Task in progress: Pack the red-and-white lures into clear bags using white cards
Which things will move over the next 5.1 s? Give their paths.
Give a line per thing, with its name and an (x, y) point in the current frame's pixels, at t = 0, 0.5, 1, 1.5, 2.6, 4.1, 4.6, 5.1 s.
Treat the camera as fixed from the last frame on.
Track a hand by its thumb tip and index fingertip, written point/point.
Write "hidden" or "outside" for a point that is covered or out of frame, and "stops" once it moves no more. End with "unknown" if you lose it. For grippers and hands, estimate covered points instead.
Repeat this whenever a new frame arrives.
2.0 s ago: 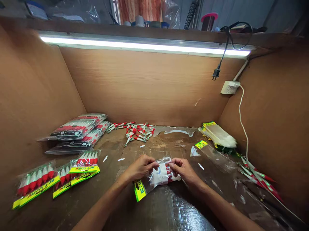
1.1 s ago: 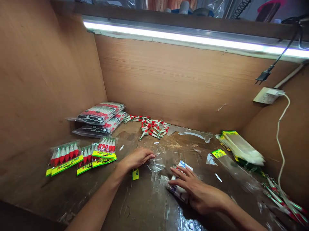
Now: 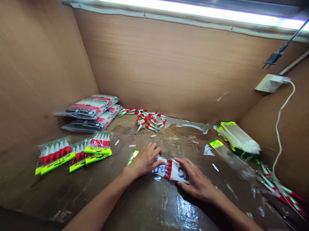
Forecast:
clear bag with yellow header: (141, 162) (143, 163) (150, 156) (154, 163) (163, 125) hidden (145, 138) (163, 158)
white card sleeve with blue lettering: (172, 170) (177, 169) (181, 165) (182, 167) (174, 118) hidden (140, 124) (165, 138)
bunch of red-and-white lures: (169, 169) (169, 167) (173, 164) hidden hidden hidden (155, 147) (165, 159)
left hand: (164, 166)/(162, 157) (169, 169)/(167, 172) (170, 163)/(170, 167) (178, 180)/(178, 177) (168, 132)/(170, 121) unknown
right hand: (183, 183)/(176, 160) (181, 182)/(177, 157) (184, 180)/(181, 155) (182, 182)/(176, 166) (197, 169)/(206, 150) (203, 133)/(207, 119) (201, 135)/(206, 119) (192, 140)/(193, 124)

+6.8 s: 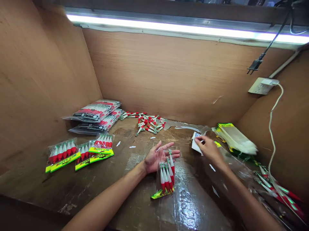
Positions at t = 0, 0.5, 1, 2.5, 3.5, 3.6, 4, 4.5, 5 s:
clear bag with yellow header: (164, 177) (163, 177) (171, 160) (169, 159) (168, 163) (168, 163) (163, 169) (169, 167) (169, 166)
bunch of red-and-white lures: (167, 176) (165, 175) (173, 155) (170, 154) (171, 158) (171, 158) (166, 165) (170, 165) (170, 164)
left hand: (162, 141)/(174, 144) (162, 143)/(169, 137) (174, 158)/(175, 154) (174, 156)/(172, 155) (174, 157)/(172, 158) (174, 156)/(172, 159) (167, 158)/(167, 147) (171, 186)/(172, 162) unknown
right hand: (194, 140)/(195, 141) (173, 146)/(172, 150) (185, 138)/(181, 140) (178, 152)/(176, 154) (182, 147)/(179, 143) (183, 146)/(178, 137) (182, 152)/(179, 146) (179, 157)/(177, 159) (179, 157)/(175, 158)

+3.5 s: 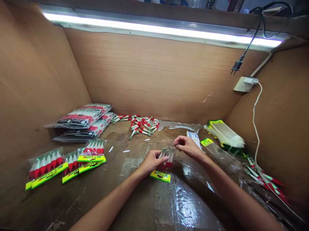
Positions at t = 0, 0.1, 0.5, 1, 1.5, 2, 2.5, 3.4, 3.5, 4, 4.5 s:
clear bag with yellow header: (164, 165) (164, 165) (159, 172) (165, 169) (165, 168) (163, 170) (163, 165) (170, 166) stops
bunch of red-and-white lures: (166, 160) (166, 160) (162, 168) (166, 167) (165, 166) (164, 166) (165, 162) (171, 160) (170, 160) stops
left hand: (169, 158)/(167, 160) (169, 158)/(168, 161) (163, 161)/(162, 149) (168, 189)/(167, 164) unknown
right hand: (177, 147)/(174, 144) (178, 146)/(172, 138) (177, 153)/(174, 147) (175, 158)/(173, 161) (174, 158)/(171, 159) (175, 156)/(174, 158) (188, 145)/(186, 142) (174, 160)/(172, 159) (174, 160)/(172, 159) (173, 161)/(172, 160) (172, 158)/(174, 165)

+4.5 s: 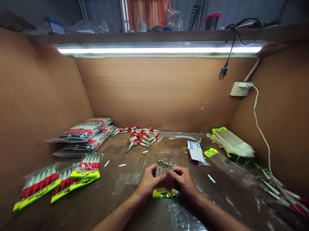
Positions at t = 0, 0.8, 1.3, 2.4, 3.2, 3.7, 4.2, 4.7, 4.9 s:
clear bag with yellow header: (164, 180) (166, 180) (169, 181) (166, 180) (166, 180) (172, 189) (168, 182) stops
bunch of red-and-white lures: (165, 173) (165, 173) (169, 174) (166, 172) (166, 173) (172, 183) (168, 176) stops
left hand: (168, 175)/(165, 173) (166, 173)/(166, 170) (170, 178)/(168, 173) (170, 178)/(169, 173) (166, 172)/(169, 171) (169, 175)/(170, 168) (169, 178)/(169, 176) (165, 172)/(163, 174) (165, 170)/(163, 174)
right hand: (169, 171)/(172, 180) (170, 171)/(170, 175) (172, 172)/(170, 173) (171, 172)/(170, 176) (171, 174)/(171, 176) (176, 167)/(172, 166) (171, 173)/(170, 169) (171, 173)/(170, 174) (171, 173)/(169, 173)

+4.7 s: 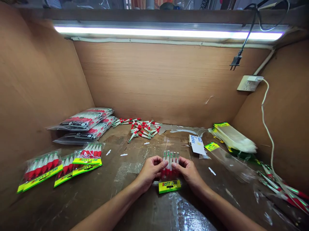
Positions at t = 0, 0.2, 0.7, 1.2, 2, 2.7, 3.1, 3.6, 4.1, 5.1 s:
clear bag with yellow header: (169, 173) (169, 172) (168, 175) (168, 175) (170, 185) (170, 185) (170, 190) (171, 187) (169, 194) (166, 212)
bunch of red-and-white lures: (170, 166) (169, 166) (168, 168) (169, 168) (170, 181) (169, 182) (170, 184) (170, 183) (169, 191) (168, 205)
left hand: (167, 162)/(165, 165) (167, 161)/(165, 164) (169, 163)/(169, 163) (173, 168)/(169, 164) (169, 161)/(172, 161) (166, 159)/(170, 161) (170, 163)/(170, 167) (169, 161)/(172, 162) (170, 165)/(171, 166) (177, 179)/(180, 178)
right hand: (173, 164)/(171, 164) (173, 163)/(171, 164) (171, 165)/(170, 166) (172, 164)/(170, 165) (177, 161)/(178, 168) (175, 161)/(177, 168) (174, 163)/(178, 171) (176, 161)/(176, 162) (167, 161)/(166, 163) (176, 163)/(176, 166)

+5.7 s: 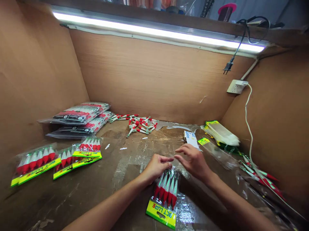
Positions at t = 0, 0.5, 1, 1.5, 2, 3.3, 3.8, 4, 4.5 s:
clear bag with yellow header: (165, 194) (170, 193) (171, 173) (174, 182) (173, 184) (173, 185) (174, 185) (175, 184) (173, 186)
bunch of red-and-white lures: (167, 189) (170, 189) (171, 169) (173, 178) (172, 179) (172, 180) stops
left hand: (174, 166)/(176, 162) (175, 165)/(175, 161) (170, 152)/(170, 148) (171, 158)/(169, 160) (169, 161)/(168, 162) (173, 172)/(175, 163) (173, 177)/(178, 165) (170, 197)/(175, 167) (171, 165)/(168, 162)
right hand: (179, 154)/(178, 153) (189, 140)/(188, 142) (214, 146)/(208, 136) (176, 158)/(176, 161) (175, 162)/(176, 163) (177, 163)/(175, 164) (185, 169)/(177, 168) (187, 171)/(178, 168) (180, 175)/(179, 166)

